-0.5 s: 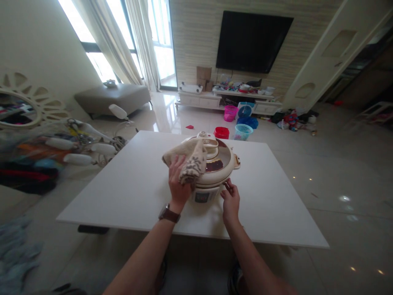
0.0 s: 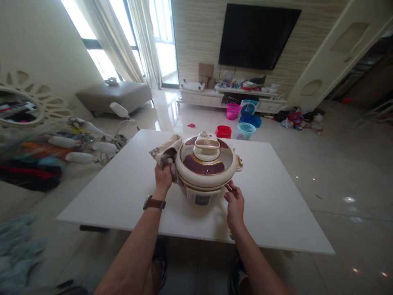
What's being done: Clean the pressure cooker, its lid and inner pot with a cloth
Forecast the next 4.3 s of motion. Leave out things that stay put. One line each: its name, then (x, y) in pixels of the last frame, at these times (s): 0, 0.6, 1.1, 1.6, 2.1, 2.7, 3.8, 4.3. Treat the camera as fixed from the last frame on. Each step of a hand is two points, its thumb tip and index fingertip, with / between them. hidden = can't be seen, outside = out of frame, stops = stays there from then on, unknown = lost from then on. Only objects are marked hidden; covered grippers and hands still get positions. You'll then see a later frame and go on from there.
beige patterned cloth: (167, 156) (203, 175) (187, 163) (211, 174) (158, 161) (180, 192) (194, 171) (198, 169)
left hand: (171, 160)/(170, 158) (206, 198)/(209, 180) (195, 179)/(196, 165) (215, 197)/(216, 176) (166, 168)/(168, 168) (189, 197)/(192, 197) (206, 193)/(199, 179) (210, 193)/(202, 175)

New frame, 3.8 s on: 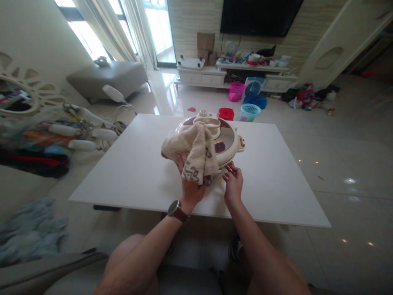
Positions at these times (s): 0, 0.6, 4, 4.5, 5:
beige patterned cloth: (193, 152) (197, 150) (171, 171) (195, 172) hidden
cream pressure cooker with lid: (212, 146) (212, 145) (204, 139) stops
left hand: (207, 174)/(199, 160) (210, 174)/(202, 156) (151, 163)/(162, 165) unknown
right hand: (226, 174)/(229, 168) (227, 173)/(228, 167) (179, 194)/(174, 195) (185, 205)/(182, 196) (219, 193)/(220, 182)

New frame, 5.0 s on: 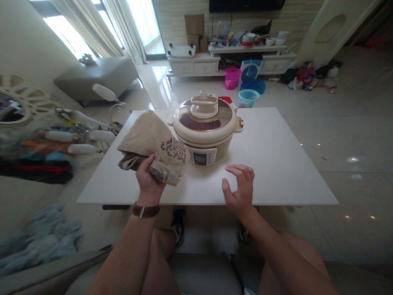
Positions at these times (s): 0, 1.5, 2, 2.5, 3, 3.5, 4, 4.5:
beige patterned cloth: hidden (183, 157) (190, 163) (164, 142) (195, 129) (177, 121) (187, 116) (175, 152)
right hand: (225, 181)/(225, 170) (225, 156)/(227, 149) (223, 155)/(226, 148) (224, 154)/(227, 148) (232, 154)/(234, 150) (239, 155)/(238, 151) (236, 156)/(234, 154) (228, 155)/(229, 142)

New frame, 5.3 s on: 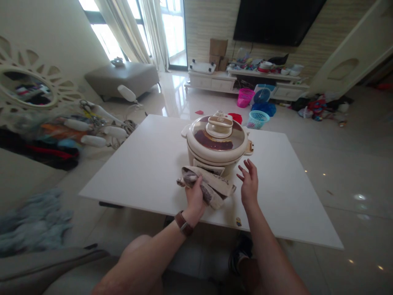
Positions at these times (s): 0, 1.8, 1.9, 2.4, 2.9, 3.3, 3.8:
beige patterned cloth: (208, 185) (276, 169) (288, 166) (249, 164) (248, 166) (249, 163) (251, 153)
left hand: (201, 175)/(196, 174) (185, 158)/(185, 161) (184, 157)/(183, 156) (180, 148)/(181, 145) (174, 139)/(180, 136) (170, 148)/(175, 142) (182, 159)/(180, 149)
right hand: (243, 169)/(246, 159) (294, 177)/(286, 164) (294, 175)/(291, 162) (240, 170)/(240, 167) (241, 171)/(240, 168) (244, 168)/(241, 164) (234, 169)/(237, 160)

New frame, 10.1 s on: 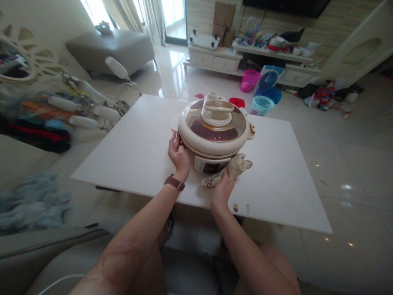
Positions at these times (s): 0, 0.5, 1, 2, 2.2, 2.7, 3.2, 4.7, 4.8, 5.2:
beige patterned cloth: (229, 171) (227, 158) (220, 159) (224, 174) (220, 178) (219, 179) (220, 179) (212, 180) (212, 180) (234, 173)
right hand: (225, 172)/(231, 162) (211, 179)/(215, 161) (206, 187)/(207, 165) (228, 171)/(229, 168) (225, 175)/(224, 172) (225, 177)/(226, 173) (227, 176)/(226, 173) (218, 178)/(218, 172) (220, 177)/(219, 172) (246, 170)/(242, 164)

